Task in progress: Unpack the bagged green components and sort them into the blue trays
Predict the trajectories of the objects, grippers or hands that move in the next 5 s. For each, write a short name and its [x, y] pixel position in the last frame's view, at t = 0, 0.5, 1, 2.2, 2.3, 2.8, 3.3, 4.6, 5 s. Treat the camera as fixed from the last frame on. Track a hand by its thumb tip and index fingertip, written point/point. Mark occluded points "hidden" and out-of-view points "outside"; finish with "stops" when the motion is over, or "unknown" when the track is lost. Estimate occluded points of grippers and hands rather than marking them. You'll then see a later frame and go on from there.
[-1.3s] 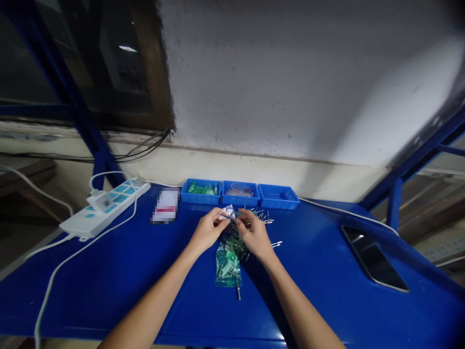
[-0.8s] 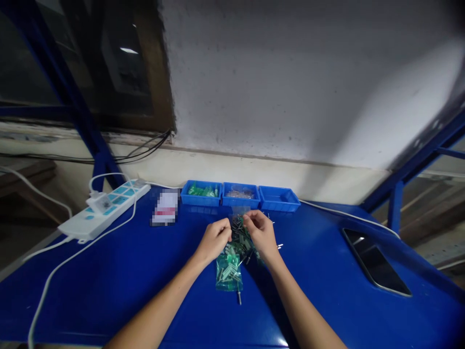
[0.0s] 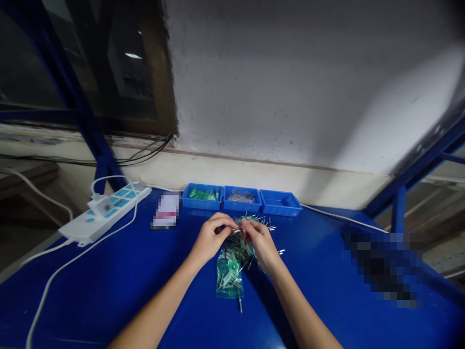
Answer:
left hand: [231, 227]/[237, 229] [227, 217]/[236, 227] [233, 224]/[234, 223] [231, 225]/[237, 228] [230, 225]/[236, 228] [230, 218]/[235, 229] [231, 225]/[233, 220] [231, 225]/[238, 223] [227, 222]/[232, 221]
right hand: [243, 219]/[241, 233] [244, 224]/[242, 225] [244, 223]/[239, 228] [246, 221]/[242, 225] [243, 221]/[241, 227] [241, 230]/[236, 227] [242, 220]/[234, 226] [243, 219]/[239, 231] [242, 222]/[244, 224]

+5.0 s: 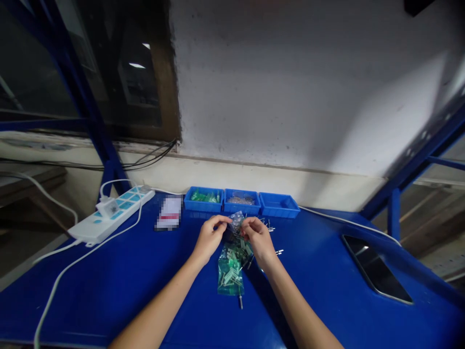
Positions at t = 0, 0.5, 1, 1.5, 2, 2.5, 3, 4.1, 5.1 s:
small clear plastic bag: [237, 221] [233, 224] [231, 229] [233, 227] [234, 224] [235, 221] [234, 224] [236, 227] [244, 212]
left hand: [228, 223]/[233, 221] [230, 222]/[231, 223] [228, 222]/[231, 221] [225, 214]/[232, 228] [227, 223]/[230, 222] [223, 230]/[229, 229] [231, 226]/[232, 226] [232, 230]/[234, 232] [232, 233]/[234, 227]
right hand: [242, 222]/[243, 225] [243, 229]/[238, 228] [236, 224]/[236, 229] [240, 227]/[241, 227] [243, 221]/[238, 229] [239, 225]/[238, 225] [242, 226]/[235, 229] [236, 235]/[233, 240] [250, 211]/[250, 207]

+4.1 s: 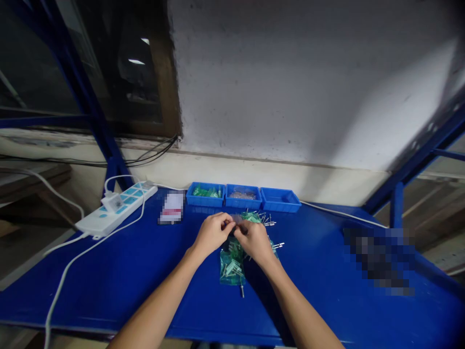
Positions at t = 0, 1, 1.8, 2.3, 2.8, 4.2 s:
small clear plastic bag: [238, 221] [246, 206] [244, 196] hidden hidden hidden
bag of green components: hidden hidden hidden [227, 225] [231, 228] [234, 233]
left hand: [234, 223]/[236, 226] [234, 227]/[235, 221] [237, 241]/[236, 234] [226, 214]/[224, 215] [231, 215]/[229, 217] [235, 224]/[237, 225]
right hand: [238, 228]/[235, 234] [251, 205]/[251, 201] [251, 196]/[250, 192] [239, 219]/[238, 215] [236, 220]/[236, 227] [238, 227]/[239, 224]

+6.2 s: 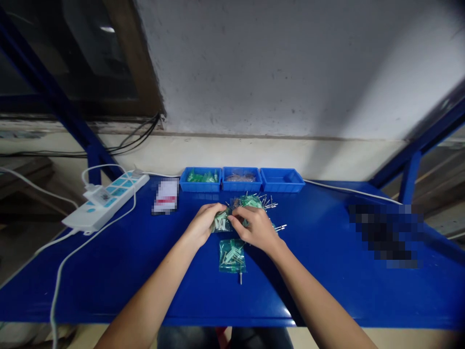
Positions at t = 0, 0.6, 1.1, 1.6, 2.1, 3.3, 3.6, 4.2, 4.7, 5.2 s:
bag of green components: [222, 221] [222, 221] [223, 224] [225, 222] [225, 223] [228, 212] [229, 212] [235, 206] [234, 199] [242, 204]
left hand: [227, 207]/[226, 209] [226, 207]/[226, 208] [227, 209]/[227, 211] [230, 207]/[229, 208] [231, 207]/[232, 210] [226, 199]/[225, 208] [227, 200]/[227, 209] [222, 195]/[222, 205] [228, 201]/[230, 202] [240, 214]/[245, 212]
right hand: [232, 218]/[233, 222] [231, 221]/[226, 209] [231, 220]/[229, 215] [231, 217]/[234, 221] [231, 219]/[232, 213] [234, 212]/[230, 208] [235, 210]/[231, 210] [241, 206]/[234, 205] [238, 208]/[230, 207] [245, 195]/[240, 198]

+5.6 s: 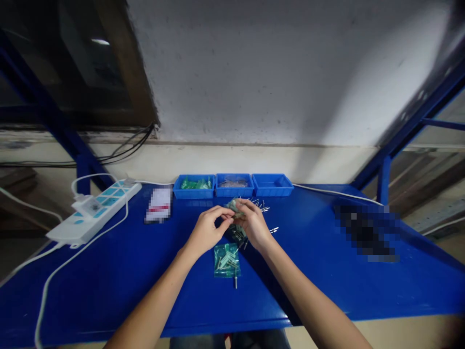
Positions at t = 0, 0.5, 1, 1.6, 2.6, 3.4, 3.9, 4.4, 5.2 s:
bag of green components: [235, 208] [235, 212] [228, 210] [235, 210] [230, 206] [198, 189] [195, 184] [202, 184] [195, 184]
left hand: [232, 219]/[238, 216] [230, 219]/[232, 215] [222, 206]/[223, 208] [225, 214]/[230, 215] [220, 209]/[224, 208] [192, 188]/[190, 183] [187, 182]/[186, 181] [201, 180]/[196, 176] [231, 215]/[233, 212]
right hand: [237, 204]/[236, 202] [236, 207]/[237, 200] [234, 214]/[229, 215] [242, 202]/[242, 203] [239, 203]/[234, 210] [247, 208]/[241, 198] [251, 202]/[247, 201] [248, 207]/[248, 201] [240, 211]/[241, 200]

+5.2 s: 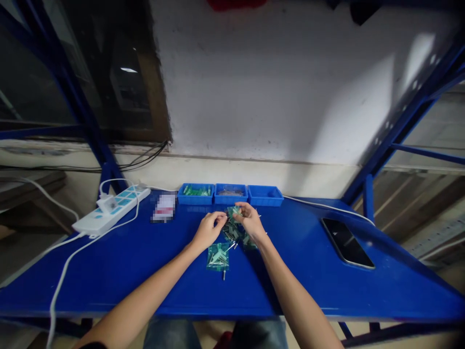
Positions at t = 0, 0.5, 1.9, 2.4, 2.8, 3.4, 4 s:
left hand: [225, 219]/[227, 217] [220, 214]/[221, 216] [220, 218]/[221, 212] [220, 217]/[219, 223] [216, 216]/[220, 216] [216, 211]/[221, 219] [216, 217]/[222, 218]
right hand: [233, 216]/[235, 207] [230, 212]/[231, 216] [229, 214]/[236, 210] [232, 220]/[226, 220] [236, 208]/[229, 211] [228, 219]/[226, 219] [230, 212]/[229, 216]

